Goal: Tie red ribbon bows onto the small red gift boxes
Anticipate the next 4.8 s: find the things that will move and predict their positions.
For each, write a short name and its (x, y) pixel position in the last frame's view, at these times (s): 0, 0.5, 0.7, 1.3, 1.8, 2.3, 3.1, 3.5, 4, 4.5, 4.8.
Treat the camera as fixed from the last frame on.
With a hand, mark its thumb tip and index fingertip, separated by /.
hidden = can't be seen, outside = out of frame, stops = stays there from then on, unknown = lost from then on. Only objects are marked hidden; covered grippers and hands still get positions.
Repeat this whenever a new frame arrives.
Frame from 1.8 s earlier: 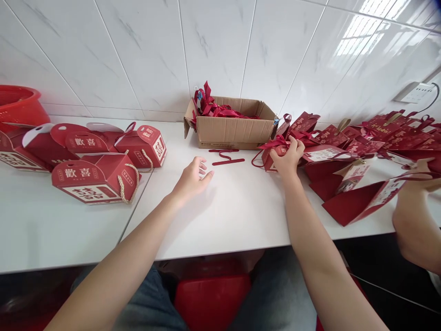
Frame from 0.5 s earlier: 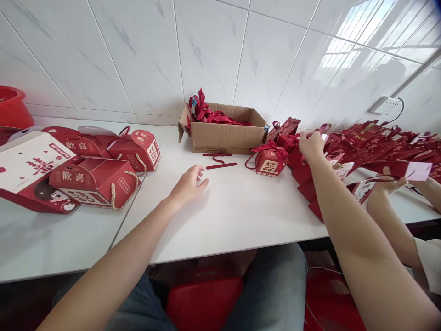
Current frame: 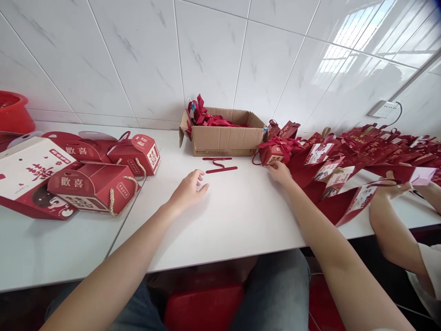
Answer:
small red gift box with gold rope handles: (94, 188) (94, 188) (94, 188) (94, 188) (94, 188) (150, 187) (204, 185) stops
red satin ribbon: hidden hidden hidden hidden hidden hidden hidden hidden (223, 95) (238, 145) (243, 172)
red tapered gift bag with white printed panel: (348, 204) (348, 204) (344, 203) (325, 182) stops
red tapered gift bag with gold handle and tag: (329, 185) (329, 185) (329, 185) (314, 166) stops
left hand: (209, 185)/(205, 178) (211, 189)/(208, 181) (211, 189)/(208, 181) (210, 189)/(207, 181) (122, 188)/(83, 163) unknown
right hand: (267, 167)/(268, 165) (347, 212)/(403, 209) (332, 220)/(350, 214) (309, 198)/(316, 195) (307, 215)/(309, 214) (306, 215)/(306, 213) (222, 143)/(217, 144) (205, 113)/(206, 118) (225, 68)/(225, 80) (249, 154)/(247, 156) (250, 160)/(245, 156)

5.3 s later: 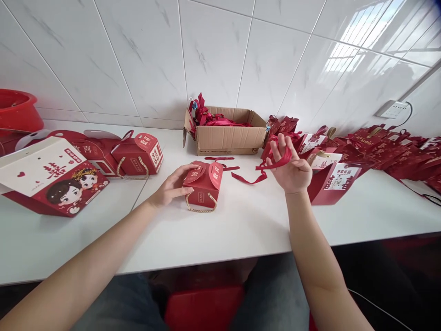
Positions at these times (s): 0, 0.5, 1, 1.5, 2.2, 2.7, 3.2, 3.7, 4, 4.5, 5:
small red gift box with gold rope handles: (203, 185) (206, 191) (205, 191) (206, 192) (211, 203) (214, 207) (212, 209) (213, 208) (222, 211) stops
red satin ribbon: (263, 170) (252, 187) (242, 186) (242, 173) (238, 189) (242, 185) (236, 204) (238, 205) (247, 215) stops
left hand: (193, 189)/(199, 168) (191, 194)/(201, 171) (185, 186)/(198, 165) (200, 172)/(204, 175) (217, 195)/(222, 186) (216, 192)/(218, 198) (215, 181)/(215, 185) (205, 181)/(206, 176) (213, 187)/(217, 181) stops
right hand: (280, 156)/(273, 139) (260, 192)/(245, 178) (242, 200)/(241, 202) (244, 168)/(245, 171) (235, 188)/(238, 188) (229, 193)/(229, 191) (230, 194)/(220, 192) (226, 191)/(218, 192) (226, 191)/(219, 196) (227, 186)/(220, 189) (226, 191)/(218, 193)

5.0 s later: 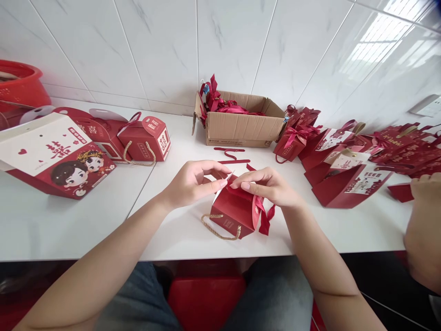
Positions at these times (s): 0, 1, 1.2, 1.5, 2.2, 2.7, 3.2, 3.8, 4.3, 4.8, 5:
small red gift box with gold rope handles: (234, 209) (234, 209) (233, 209) (234, 210) (232, 210) (227, 212) (224, 181) stops
red satin ribbon: (263, 213) (263, 213) (262, 214) (262, 215) (219, 173) (216, 178) (234, 202) (204, 198) (206, 164) (216, 156) (218, 150)
left hand: (227, 183)/(231, 175) (226, 171)/(220, 180) (226, 171)/(219, 182) (230, 173)/(223, 186) (179, 140)/(177, 142) (173, 137)/(167, 143) (190, 141)/(186, 145) (212, 179)/(209, 179) (188, 171)/(179, 170) (163, 124)/(163, 114) (181, 98)/(186, 92)
right hand: (241, 185)/(231, 187) (241, 184)/(227, 181) (242, 187)/(227, 181) (241, 188)/(227, 185) (250, 198)/(235, 182) (250, 204)/(237, 195) (233, 184)/(236, 179) (247, 168)/(251, 200) (251, 163)/(250, 165) (278, 128)/(268, 131) (276, 101)/(264, 113)

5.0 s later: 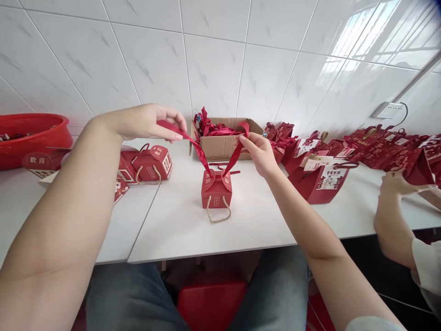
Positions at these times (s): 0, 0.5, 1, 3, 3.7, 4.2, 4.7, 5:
red satin ribbon: (207, 168) (218, 154) (216, 144) (211, 137) (212, 146) (213, 142) (212, 178) (212, 182)
left hand: (181, 140)/(184, 134) (204, 122)/(206, 119) (214, 104)/(207, 106) (211, 101)/(209, 91) (213, 143)/(210, 135) (217, 119)/(214, 127) (150, 168)/(138, 172) (175, 172)/(172, 167)
right hand: (239, 135)/(236, 140) (231, 101)/(228, 113) (227, 100)/(228, 108) (197, 98)/(202, 112) (208, 127)/(210, 128) (223, 127)/(213, 133) (268, 182)/(272, 182) (269, 161)/(269, 153)

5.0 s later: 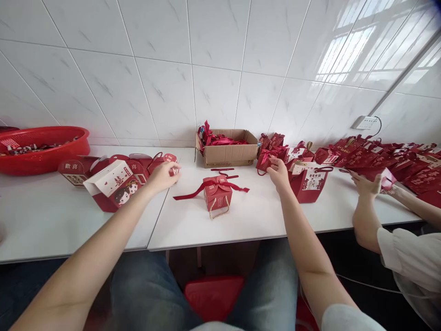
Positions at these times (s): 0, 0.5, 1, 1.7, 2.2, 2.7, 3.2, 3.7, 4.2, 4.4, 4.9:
left hand: (187, 174)/(183, 170) (217, 187)/(218, 178) (216, 186)/(218, 181) (214, 185)/(211, 188) (212, 184)/(208, 189) (213, 186)/(210, 189) stops
right hand: (262, 165)/(263, 159) (221, 184)/(223, 184) (220, 188)/(221, 188) (220, 188)/(221, 189) (222, 185)/(224, 188) (253, 165)/(238, 164) (227, 190)/(229, 186) (254, 165)/(234, 166) (244, 170)/(224, 175) (243, 171)/(223, 177) (240, 171)/(222, 180)

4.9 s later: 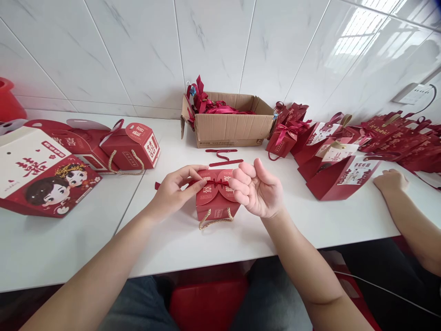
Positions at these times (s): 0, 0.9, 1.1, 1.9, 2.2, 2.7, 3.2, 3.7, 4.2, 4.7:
left hand: (208, 182)/(199, 187) (208, 181)/(203, 175) (208, 182)/(203, 172) (205, 181)/(201, 166) (212, 215)/(214, 172) (211, 209)/(213, 172) stops
right hand: (253, 158)/(220, 172) (230, 175)/(232, 162) (248, 160)/(253, 150) (296, 148)/(281, 149) (242, 170)/(226, 181) (257, 154)/(247, 179) (277, 148)/(279, 140) (283, 153)/(302, 139) stops

